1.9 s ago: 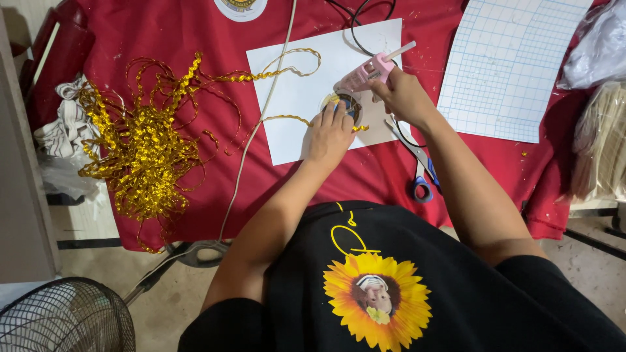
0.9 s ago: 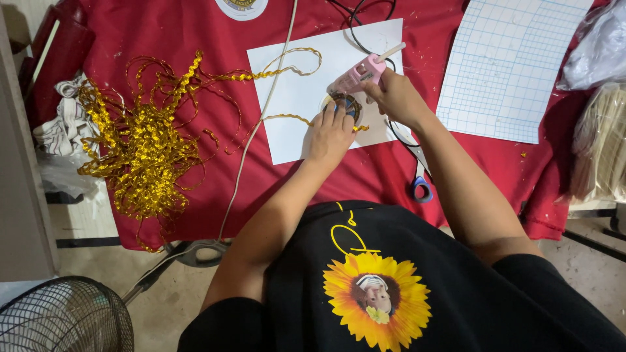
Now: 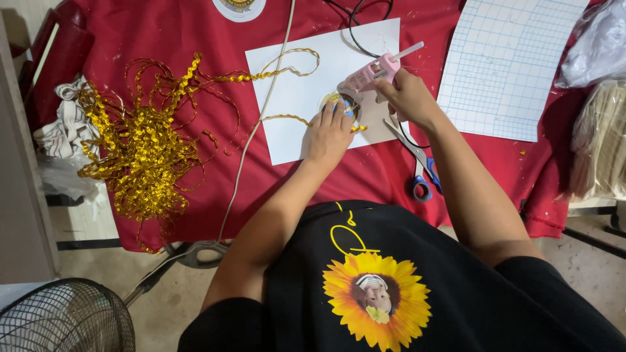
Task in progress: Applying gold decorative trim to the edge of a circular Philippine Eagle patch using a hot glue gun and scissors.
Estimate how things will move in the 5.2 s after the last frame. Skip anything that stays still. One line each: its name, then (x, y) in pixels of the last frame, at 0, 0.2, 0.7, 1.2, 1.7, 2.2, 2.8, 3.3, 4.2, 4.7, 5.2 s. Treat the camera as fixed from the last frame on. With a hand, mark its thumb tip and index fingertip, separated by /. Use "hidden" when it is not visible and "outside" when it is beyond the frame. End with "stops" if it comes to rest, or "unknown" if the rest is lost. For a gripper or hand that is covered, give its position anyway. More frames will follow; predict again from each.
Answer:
pink hot glue gun: (377, 72) (375, 72) (446, 71) (515, 85) stops
gold trim strand: (308, 123) (308, 123) (308, 123) (307, 124) (307, 128) (342, 100) (339, 89) stops
left hand: (352, 133)/(345, 116) (352, 132)/(345, 117) (360, 139)/(345, 116) (338, 125)/(340, 108) (341, 134)/(341, 115) (341, 101)/(338, 99) (337, 85)/(334, 84) (335, 87)/(330, 87) stops
right hand: (378, 81)/(381, 87) (378, 83)/(381, 86) (451, 82)/(440, 100) (513, 100)/(512, 113) (366, 104)/(353, 86) (369, 92)/(363, 85) (352, 90)/(354, 87) (352, 90)/(354, 85) (351, 90)/(350, 87) (354, 93)/(345, 88) (353, 93)/(345, 88)

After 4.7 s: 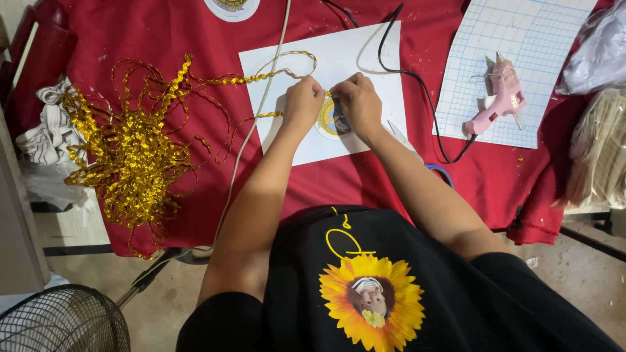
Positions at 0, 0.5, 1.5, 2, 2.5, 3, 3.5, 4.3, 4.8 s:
left hand: (323, 90)/(317, 91) (322, 92)/(317, 93) (323, 93)/(316, 95) (321, 94)/(314, 94) (317, 92)/(312, 94) (317, 94)/(312, 94) (316, 96)/(312, 92) (316, 108)/(322, 97) (319, 104)/(311, 99)
right hand: (343, 96)/(334, 92) (342, 96)/(334, 91) (341, 94)/(340, 90) (349, 108)/(337, 93) (345, 110)/(331, 92) (351, 105)/(342, 85) (348, 114)/(338, 90) (347, 108)/(341, 91) (347, 95)/(354, 95)

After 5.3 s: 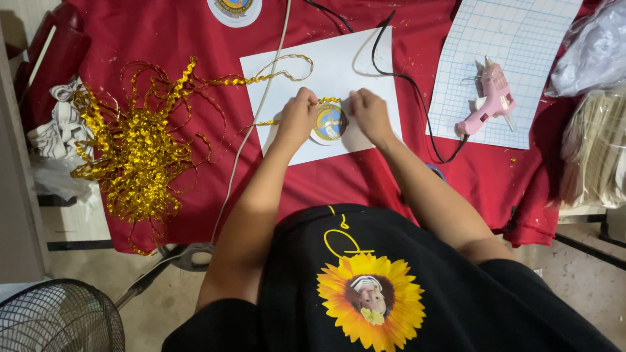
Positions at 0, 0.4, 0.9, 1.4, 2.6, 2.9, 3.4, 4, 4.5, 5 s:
round eagle patch: (329, 121) (340, 108) (291, 92) (296, 96) (254, 106) (293, 100) (316, 112) (320, 109) stops
gold trim strand: (321, 101) (322, 87) (295, 128) (296, 134) (267, 140) (280, 134) (297, 123) (299, 116) (297, 113) (263, 145)
left hand: (314, 105)/(311, 98) (318, 99)/(313, 87) (283, 93)/(293, 90) (289, 101)/(299, 100) (248, 108)/(258, 104) (270, 107)/(262, 97) (310, 132)/(295, 123) (296, 125)/(299, 117) (303, 131)/(300, 115) (304, 121)/(302, 118)
right hand: (352, 94)/(353, 103) (364, 93)/(350, 94) (323, 77)/(320, 64) (321, 67)/(320, 66) (452, 30)/(449, 36) (450, 65)/(445, 68) (333, 121)/(339, 103) (337, 119)/(334, 101) (338, 113)/(333, 93) (337, 112)/(333, 95)

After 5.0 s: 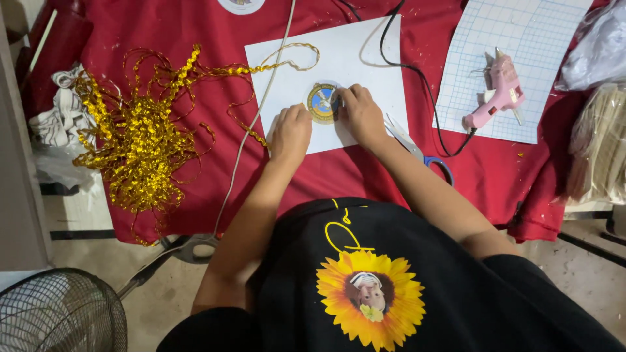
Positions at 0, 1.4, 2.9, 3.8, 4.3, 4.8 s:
pink hot glue gun: (504, 83) (496, 57) (351, 121) stops
right hand: (342, 111)/(339, 93) (481, 82)/(506, 70) (352, 135)/(357, 129) (350, 132)/(359, 132) (350, 133)/(358, 133) (353, 134)/(362, 136)

